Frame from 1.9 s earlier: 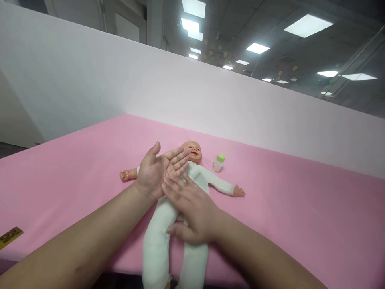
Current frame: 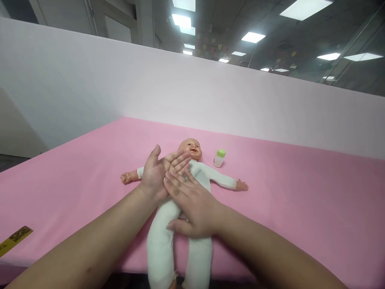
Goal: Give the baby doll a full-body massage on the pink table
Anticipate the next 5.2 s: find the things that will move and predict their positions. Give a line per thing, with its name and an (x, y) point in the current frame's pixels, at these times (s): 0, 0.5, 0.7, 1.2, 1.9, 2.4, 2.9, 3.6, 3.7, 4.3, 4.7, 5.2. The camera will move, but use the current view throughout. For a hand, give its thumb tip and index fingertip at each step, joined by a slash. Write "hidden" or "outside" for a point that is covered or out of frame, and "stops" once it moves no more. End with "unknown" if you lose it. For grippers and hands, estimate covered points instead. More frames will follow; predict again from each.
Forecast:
left hand: (160, 144)/(184, 150) (175, 151)/(191, 156) (164, 146)/(180, 150) (177, 149)/(196, 156) (183, 164)/(182, 158) (184, 166)/(185, 158) (191, 189)/(195, 183) (189, 172)/(190, 162) (183, 168)/(182, 159) (176, 163)/(177, 166) (178, 164)/(179, 167) (180, 169)/(177, 167)
right hand: (165, 233)/(165, 179) (170, 210)/(176, 168) (168, 226)/(170, 176) (174, 206)/(178, 165) (192, 247)/(177, 220) (190, 193)/(187, 169) (199, 172)/(195, 165) (201, 171)/(198, 165) (201, 171)/(199, 166) (192, 237)/(178, 228) (192, 188)/(190, 168) (202, 175)/(199, 165)

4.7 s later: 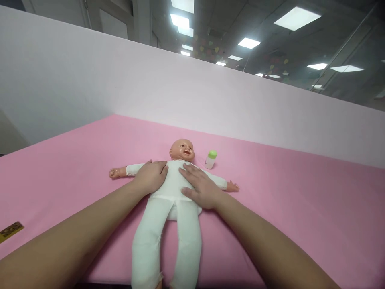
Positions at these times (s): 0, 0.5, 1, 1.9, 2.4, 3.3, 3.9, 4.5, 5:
left hand: (168, 165)/(170, 168) (169, 169)/(168, 168) (194, 215)/(203, 214) (168, 165)/(170, 169) (169, 166)/(172, 165) (195, 229)/(211, 217) (177, 171)/(176, 161) (172, 167)/(167, 171) (167, 168)/(167, 165)
right hand: (181, 190)/(180, 169) (192, 177)/(190, 166) (192, 177)/(190, 166) (177, 277)/(156, 234) (183, 189)/(180, 170) (194, 176)/(191, 169) (195, 178)/(192, 167) (169, 234)/(162, 199) (196, 178)/(193, 170)

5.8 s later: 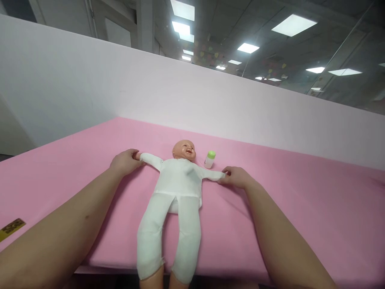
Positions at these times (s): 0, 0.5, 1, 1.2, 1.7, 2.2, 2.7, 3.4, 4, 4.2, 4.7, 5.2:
left hand: (145, 162)/(139, 152) (141, 155)/(137, 148) (137, 150)/(138, 150) (136, 149)/(138, 151) (141, 153)/(142, 151) (143, 153)/(142, 150) (138, 153)/(140, 151) (140, 154)/(140, 151) (140, 153)/(140, 151) (142, 155)/(141, 152) (141, 153)/(138, 153) (142, 156)/(141, 152)
right hand: (220, 181)/(224, 176) (223, 165)/(228, 171) (226, 161)/(225, 164) (225, 165)/(223, 165) (225, 167)/(224, 165) (223, 163)/(226, 168) (229, 168)/(228, 164) (227, 168)/(227, 170) (226, 172)/(226, 168) (225, 172)/(226, 170) (225, 168)/(228, 170) (225, 174)/(225, 172)

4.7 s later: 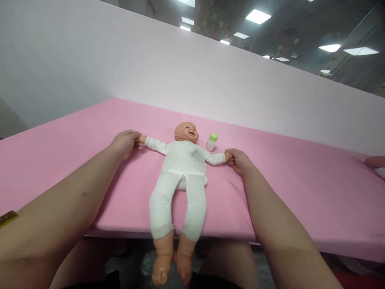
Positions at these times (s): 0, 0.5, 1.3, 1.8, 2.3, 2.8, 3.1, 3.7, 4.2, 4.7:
left hand: (142, 135)/(140, 135) (143, 138)/(142, 135) (143, 136)/(142, 135) (144, 136)/(142, 135) (142, 137)/(143, 135) (144, 140)/(143, 136) (143, 137)/(143, 136) (143, 139)/(142, 135) (141, 137)/(141, 136) (155, 141)/(152, 141)
right hand: (227, 151)/(229, 153) (227, 156)/(227, 154) (226, 153)/(225, 152) (225, 155)/(227, 156) (226, 153)/(224, 152) (227, 156)/(227, 153) (227, 150)/(226, 154) (227, 157)/(225, 153) (227, 151)/(228, 153) (220, 154)/(220, 152)

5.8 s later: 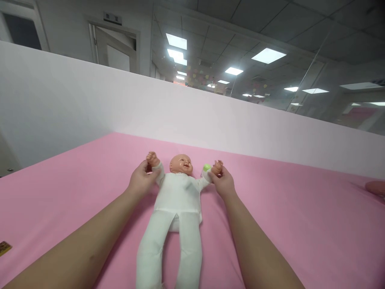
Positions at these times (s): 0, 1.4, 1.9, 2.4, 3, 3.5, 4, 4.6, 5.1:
right hand: (209, 174)/(213, 165) (216, 182)/(223, 177) (204, 176)/(209, 163) (195, 193)/(190, 193) (207, 173)/(210, 164) (216, 183)/(220, 181) (199, 188)/(196, 178) (199, 184)/(200, 180) unknown

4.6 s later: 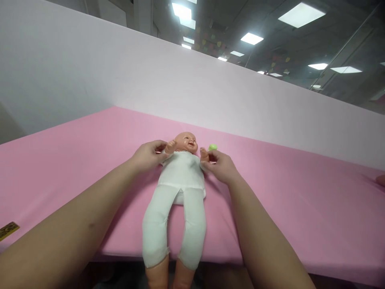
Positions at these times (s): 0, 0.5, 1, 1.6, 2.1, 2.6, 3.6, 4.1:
left hand: (170, 155)/(170, 149) (151, 148)/(148, 144) (156, 144)/(151, 139) (172, 166)/(177, 162) (156, 145)/(152, 144) (149, 147)/(142, 143) (171, 164)/(177, 162) (156, 144)/(153, 146)

